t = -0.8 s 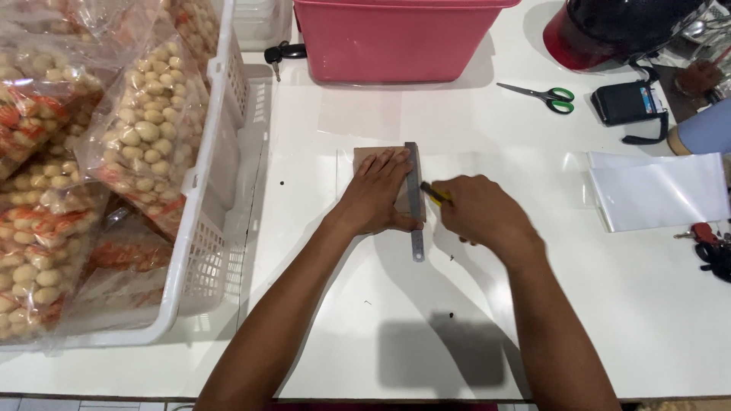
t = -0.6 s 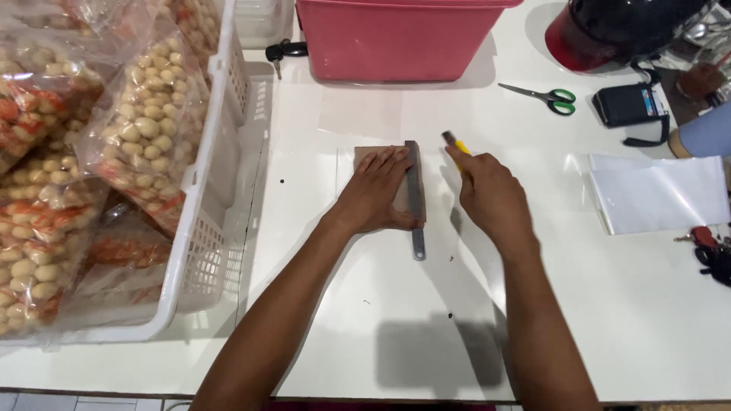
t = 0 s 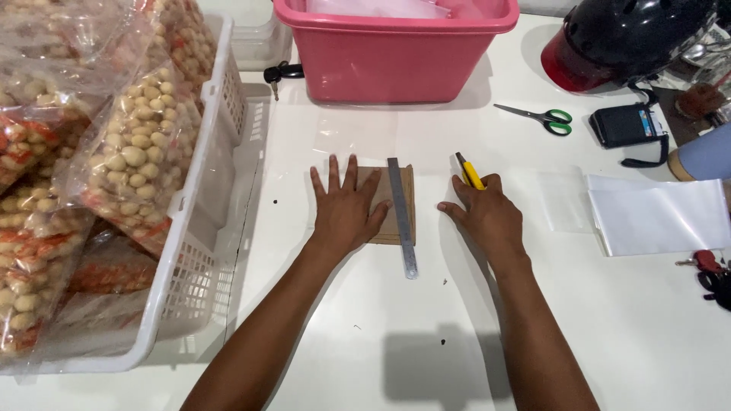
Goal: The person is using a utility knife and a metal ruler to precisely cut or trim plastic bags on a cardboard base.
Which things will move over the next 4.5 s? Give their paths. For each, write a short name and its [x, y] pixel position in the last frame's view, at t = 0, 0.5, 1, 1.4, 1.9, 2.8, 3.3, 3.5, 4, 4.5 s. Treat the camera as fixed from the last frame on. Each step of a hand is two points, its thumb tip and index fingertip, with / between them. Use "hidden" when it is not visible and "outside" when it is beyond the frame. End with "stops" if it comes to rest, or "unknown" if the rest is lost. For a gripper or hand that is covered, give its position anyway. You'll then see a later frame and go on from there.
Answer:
clear plastic bag: [356, 205] [334, 199] [381, 209] [401, 208] [406, 202] [403, 187] [400, 186] [398, 189] [405, 196] [393, 188]
left hand: [386, 202]/[377, 171] [355, 185]/[355, 161] [407, 212]/[387, 179] [395, 198]/[355, 158] [395, 209]/[363, 173] [369, 184]/[369, 187] [356, 183]/[361, 180] [361, 186]/[364, 179] [378, 188]/[374, 197] [365, 192]/[361, 187]
right hand: [444, 204]/[457, 182] [451, 198]/[452, 183] [419, 205]/[416, 204] [446, 182]/[435, 186] [442, 196]/[445, 185] [437, 191]/[443, 184] [445, 186]/[446, 184] [435, 195]/[436, 186] [431, 196]/[424, 193] [439, 201]/[431, 198]

